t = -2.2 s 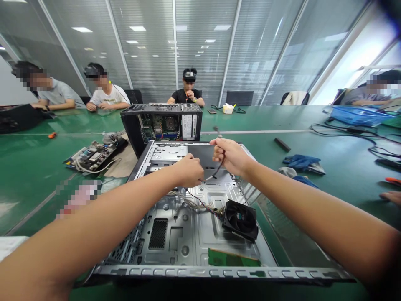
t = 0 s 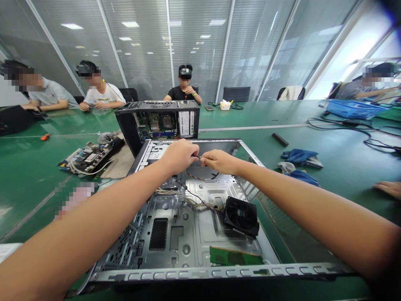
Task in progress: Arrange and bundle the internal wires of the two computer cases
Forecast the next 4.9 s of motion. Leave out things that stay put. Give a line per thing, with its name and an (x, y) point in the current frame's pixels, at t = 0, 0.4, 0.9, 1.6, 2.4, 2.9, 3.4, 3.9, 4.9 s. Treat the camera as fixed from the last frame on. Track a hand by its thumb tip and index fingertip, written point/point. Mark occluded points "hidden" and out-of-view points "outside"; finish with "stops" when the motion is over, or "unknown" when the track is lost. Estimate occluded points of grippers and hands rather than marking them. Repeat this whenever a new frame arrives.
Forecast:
left hand: (197, 158)/(194, 158) (198, 160)/(194, 160) (199, 162)/(195, 161) (200, 163)/(197, 160) (201, 167)/(199, 166) (198, 164)/(199, 165) (190, 163)/(199, 165) (192, 164)/(197, 166) (202, 170)/(198, 167)

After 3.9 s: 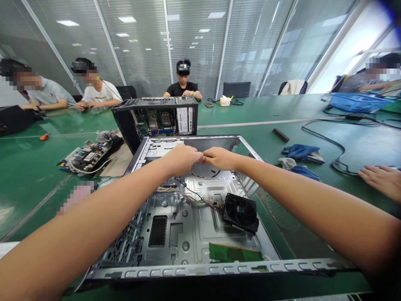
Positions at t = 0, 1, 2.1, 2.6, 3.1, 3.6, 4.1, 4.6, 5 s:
left hand: (191, 161)/(196, 163) (200, 167)/(197, 164) (194, 158)/(196, 155) (197, 157)/(196, 155) (198, 156)/(197, 156) (199, 157)/(198, 157) (198, 158)/(197, 158) (197, 155)/(196, 156) (196, 152)/(195, 154)

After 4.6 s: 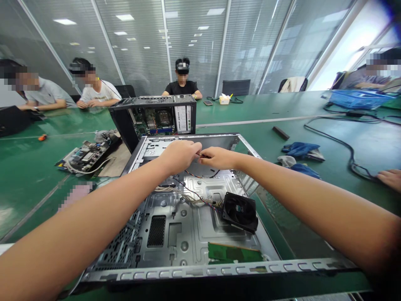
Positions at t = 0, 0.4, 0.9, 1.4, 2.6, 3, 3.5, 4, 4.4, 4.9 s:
right hand: (197, 162)/(204, 165) (199, 157)/(203, 160) (199, 153)/(201, 157) (200, 155)/(201, 153) (201, 155)/(202, 155) stops

